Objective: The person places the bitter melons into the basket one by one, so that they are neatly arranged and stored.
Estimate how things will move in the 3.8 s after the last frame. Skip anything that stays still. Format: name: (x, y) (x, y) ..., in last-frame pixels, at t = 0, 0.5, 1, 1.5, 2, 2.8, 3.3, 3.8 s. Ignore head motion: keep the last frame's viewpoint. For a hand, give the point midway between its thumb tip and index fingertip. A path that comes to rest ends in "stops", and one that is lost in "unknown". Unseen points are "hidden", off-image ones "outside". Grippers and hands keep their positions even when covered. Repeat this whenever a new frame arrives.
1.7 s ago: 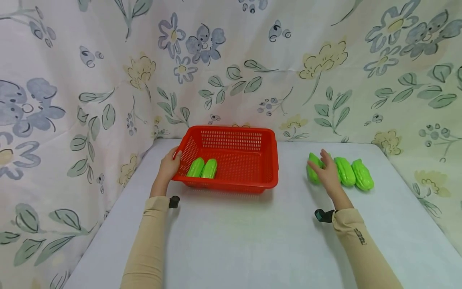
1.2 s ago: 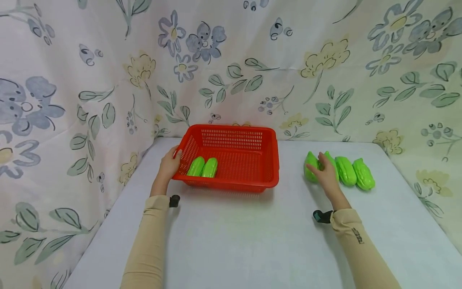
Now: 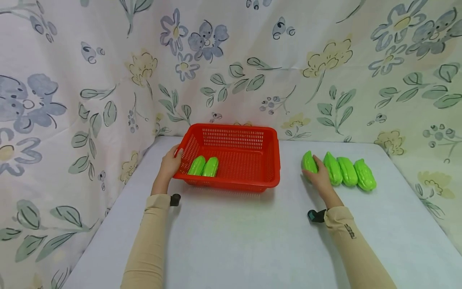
green bitter melon: (310, 165) (310, 164) (309, 159) (307, 152) (302, 144) (281, 131) (267, 128) (256, 125)
right hand: (311, 162) (312, 161) (311, 154) (309, 146) (304, 139) (282, 124) (268, 121) (256, 118)

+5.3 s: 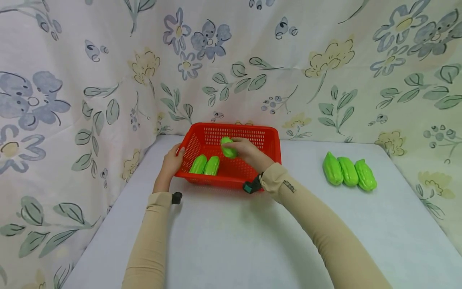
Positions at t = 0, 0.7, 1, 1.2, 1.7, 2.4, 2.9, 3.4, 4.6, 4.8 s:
green bitter melon: (229, 147) (226, 160) (225, 161) (225, 161) (223, 166) stops
right hand: (225, 142) (220, 155) (220, 157) (219, 156) (220, 155) (219, 159) (222, 159) (225, 157) (241, 138) (250, 135)

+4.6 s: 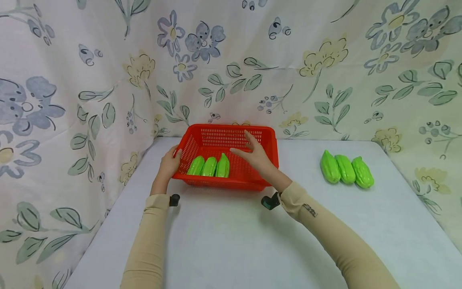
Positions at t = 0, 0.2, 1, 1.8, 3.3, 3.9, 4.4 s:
green bitter melon: (330, 167) (330, 167) (330, 167) (330, 167) (323, 166) (320, 162) (312, 155)
right hand: (237, 139) (246, 136) (298, 133) (333, 149) (327, 160) (324, 154) (315, 148)

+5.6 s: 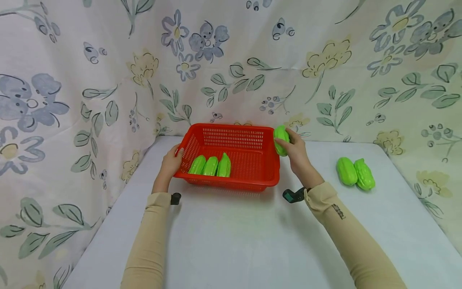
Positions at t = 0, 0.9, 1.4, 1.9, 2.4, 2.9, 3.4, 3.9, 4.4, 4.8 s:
green bitter melon: (282, 140) (254, 142) (242, 151) (238, 160) (236, 163) (237, 168) stops
right hand: (282, 132) (252, 135) (237, 146) (233, 154) (231, 157) (233, 163) (237, 164) (241, 152) (248, 148) (253, 146)

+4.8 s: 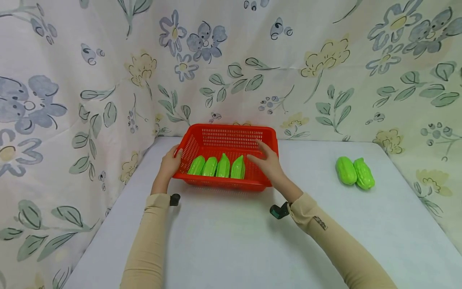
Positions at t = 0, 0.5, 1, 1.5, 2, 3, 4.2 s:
green bitter melon: (346, 170) (346, 170) (346, 170) (346, 170) (346, 170) (339, 169) (328, 159)
right hand: (252, 147) (265, 142) (289, 139) (314, 145) (346, 152) (344, 164) (333, 155)

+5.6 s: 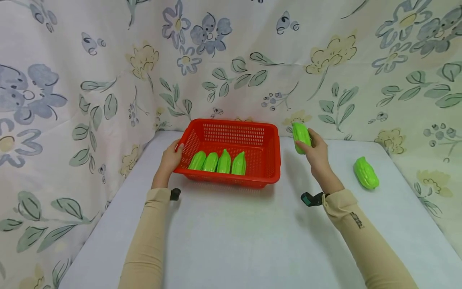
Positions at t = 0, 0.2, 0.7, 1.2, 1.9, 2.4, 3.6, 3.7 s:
green bitter melon: (301, 138) (295, 136) (278, 134) (265, 140) (253, 152) (250, 157) (250, 163) (250, 163)
right hand: (305, 134) (297, 132) (280, 130) (266, 136) (253, 147) (249, 154) (250, 158) (250, 158)

